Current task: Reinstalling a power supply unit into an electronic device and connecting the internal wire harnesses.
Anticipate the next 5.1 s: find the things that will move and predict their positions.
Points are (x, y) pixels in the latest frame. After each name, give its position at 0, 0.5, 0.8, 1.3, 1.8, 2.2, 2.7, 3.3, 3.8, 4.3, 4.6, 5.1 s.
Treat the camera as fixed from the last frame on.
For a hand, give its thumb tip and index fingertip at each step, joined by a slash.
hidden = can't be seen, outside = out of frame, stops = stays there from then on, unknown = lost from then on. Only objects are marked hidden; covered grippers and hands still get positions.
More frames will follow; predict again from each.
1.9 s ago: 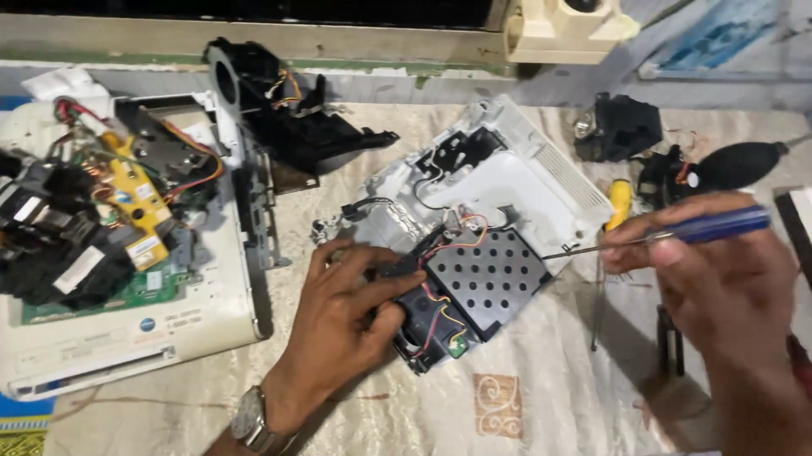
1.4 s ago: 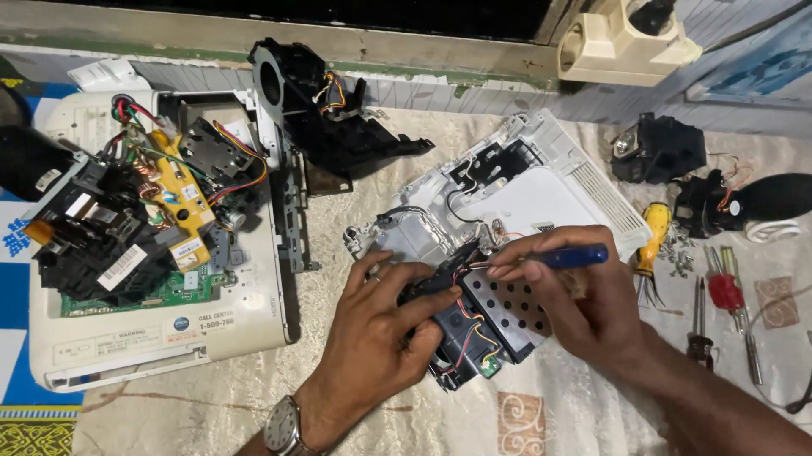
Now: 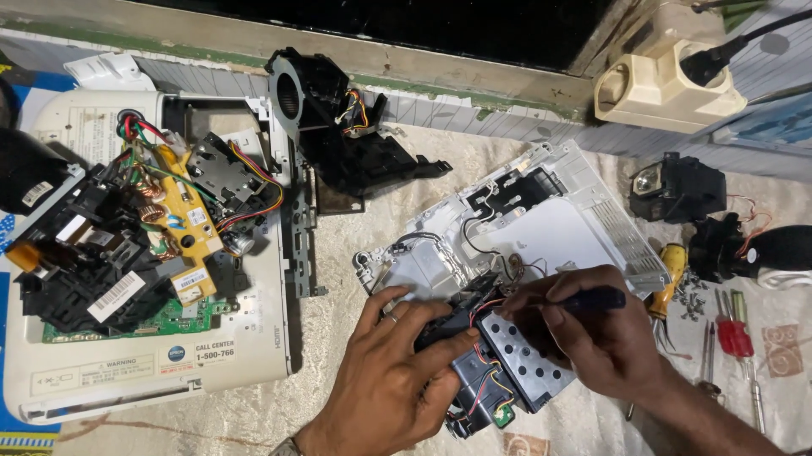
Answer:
blue-handled screwdriver: (568, 303) (575, 290) (580, 295) (584, 285) (584, 289) (584, 288) (587, 299) (585, 297) (584, 297) (586, 292) (591, 283) (527, 296)
right hand: (554, 310)/(556, 294) (558, 302)/(560, 290) (565, 304)/(566, 294) (570, 296)/(568, 288) (571, 299)/(570, 294) (570, 297)/(571, 289) (571, 304)/(574, 299) (567, 309)/(571, 302) (566, 308)/(569, 300) (564, 305)/(572, 295) (568, 299)/(569, 285) (532, 317)/(510, 286)

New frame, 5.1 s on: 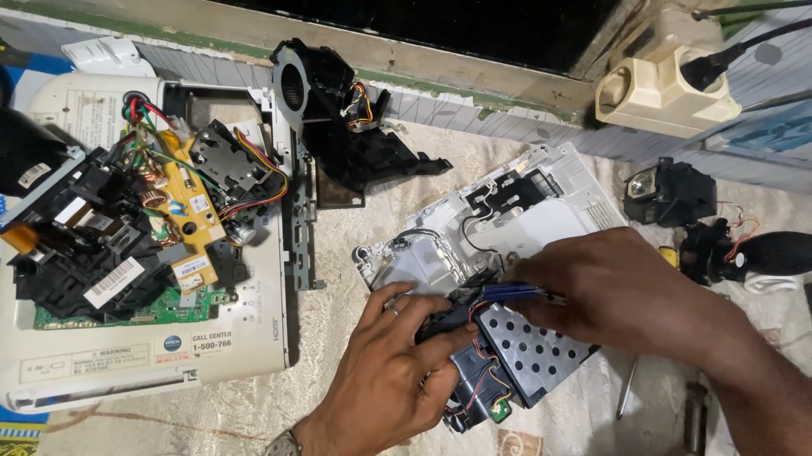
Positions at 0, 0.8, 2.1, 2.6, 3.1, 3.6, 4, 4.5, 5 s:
blue-handled screwdriver: (525, 293) (515, 288) (516, 284) (500, 287) (484, 274) (512, 279) (516, 290) (512, 286) (495, 294)
left hand: (445, 354)/(475, 330) (442, 355)/(473, 331) (442, 349)/(477, 328) (442, 348)/(476, 329) (443, 349)/(475, 330) (445, 359)/(472, 331) (444, 359)/(473, 333) (457, 369)/(476, 333) (455, 364)/(476, 331)
right hand: (530, 313)/(509, 282) (509, 319)/(501, 279) (510, 304)/(490, 278) (505, 309)/(517, 298) (490, 296)/(505, 300) (516, 328)/(521, 312) (516, 315)/(503, 302) (507, 314)/(506, 301) (500, 317)/(506, 309)

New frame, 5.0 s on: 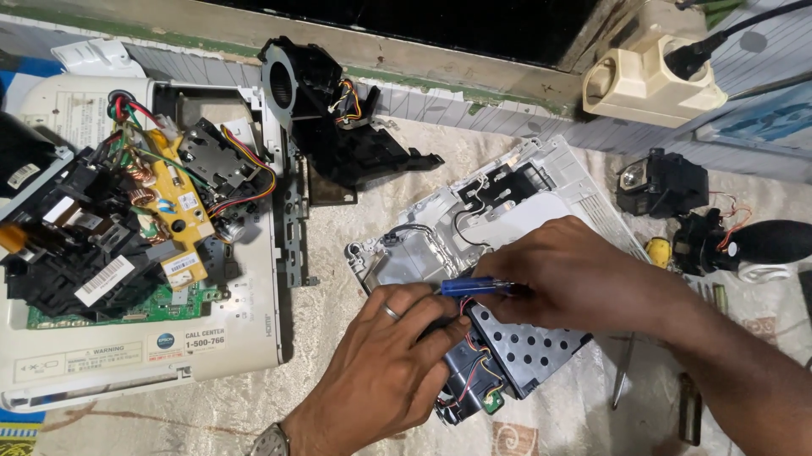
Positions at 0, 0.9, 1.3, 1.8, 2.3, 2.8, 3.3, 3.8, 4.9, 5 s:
blue-handled screwdriver: (487, 286) (489, 272) (485, 278) (480, 287) (512, 282) (552, 277) (540, 293) (560, 292) (718, 331) (697, 340)
right hand: (493, 309)/(498, 301) (478, 295)/(489, 293) (477, 296)/(466, 281) (478, 295)/(472, 282) (530, 267)/(517, 236) (502, 297)/(506, 291) (499, 311)/(498, 299) (520, 307)/(517, 303) (695, 340)/(697, 332) (674, 348)/(670, 349)

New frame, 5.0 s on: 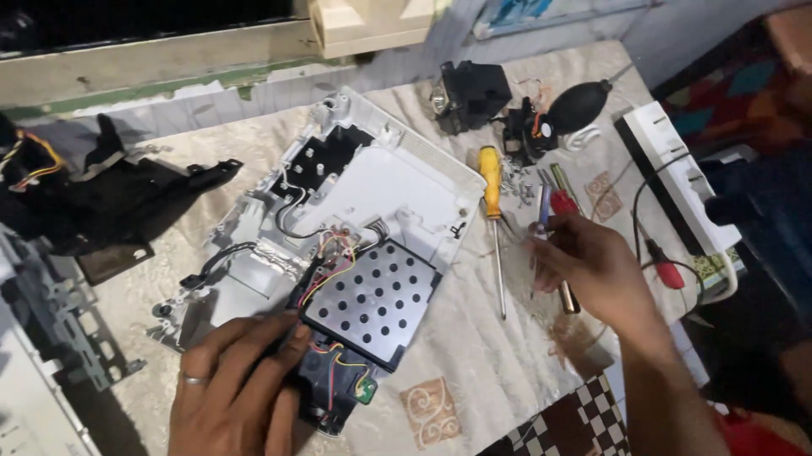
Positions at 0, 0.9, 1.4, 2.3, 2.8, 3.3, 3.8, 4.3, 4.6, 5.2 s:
blue-handled screwdriver: (540, 231) hidden hidden (427, 240) stops
metal tweezers: hidden hidden (532, 207) (348, 271) (357, 267) (347, 272) (359, 273) (354, 271) stops
left hand: (291, 365)/(303, 338) (282, 361)/(309, 338) (288, 380)/(302, 337) (273, 381)/(290, 341) stops
right hand: (529, 245)/(530, 246) (502, 221)/(508, 205) (536, 231)/(548, 233) (330, 292)/(309, 292) (334, 285)/(322, 293) (329, 289)/(316, 296) (336, 293)/(325, 304) (332, 302)/(323, 303) stops

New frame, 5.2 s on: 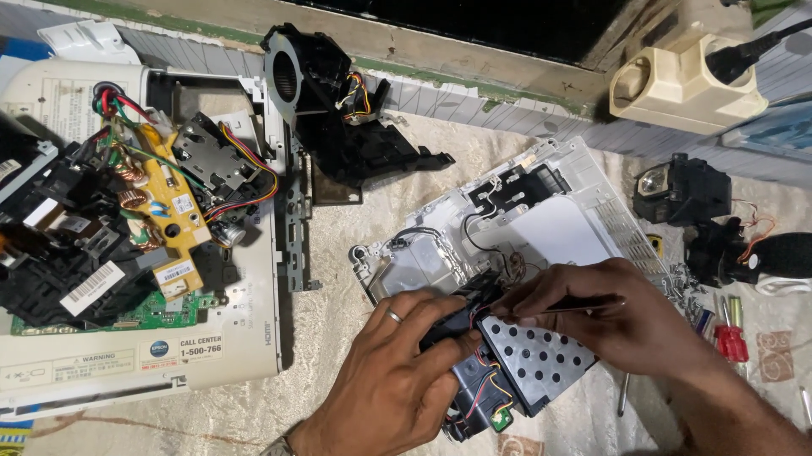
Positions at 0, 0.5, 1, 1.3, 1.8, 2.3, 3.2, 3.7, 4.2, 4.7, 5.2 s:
metal tweezers: (566, 308) (560, 304) (553, 299) (558, 304) (572, 316) (568, 308) (562, 302) (556, 298) (560, 323) (563, 304) (572, 295)
right hand: (528, 322)/(519, 321) (527, 331)/(513, 319) (529, 319)/(512, 310) (526, 323)/(516, 319) (535, 322)/(523, 329) (531, 319)/(522, 321) (527, 329)/(521, 316) (520, 322)/(512, 311) (528, 330)/(513, 330) (532, 330)/(525, 316) (533, 322)/(527, 290)

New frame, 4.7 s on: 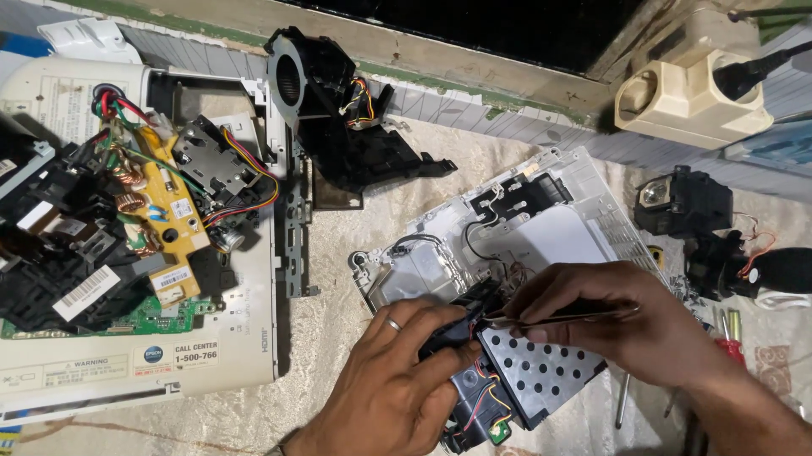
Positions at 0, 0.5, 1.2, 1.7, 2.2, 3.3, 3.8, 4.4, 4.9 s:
metal tweezers: (566, 317) (575, 308) (547, 314) (645, 294) (716, 346) (673, 340) (727, 415) outside (654, 445)
white projector chassis with power supply unit: (504, 279) (504, 279) (504, 279) (512, 280) (523, 306) (502, 362) (539, 393) (526, 374) (514, 399)
left hand: (448, 371)/(474, 351) (447, 368)/(474, 351) (445, 373)/(474, 352) (496, 440)/(482, 358) (434, 436)/(482, 357) outside/(513, 447) outside/(475, 452) (417, 377)/(403, 306) outside/(381, 381)
right hand: (534, 342)/(527, 328) (535, 334)/(529, 301) (503, 320)/(525, 342) (609, 301)/(625, 290) (686, 339)/(693, 333) (668, 327)/(672, 328) (744, 378)/(705, 386) (638, 427)/outside (656, 397)/(624, 448)

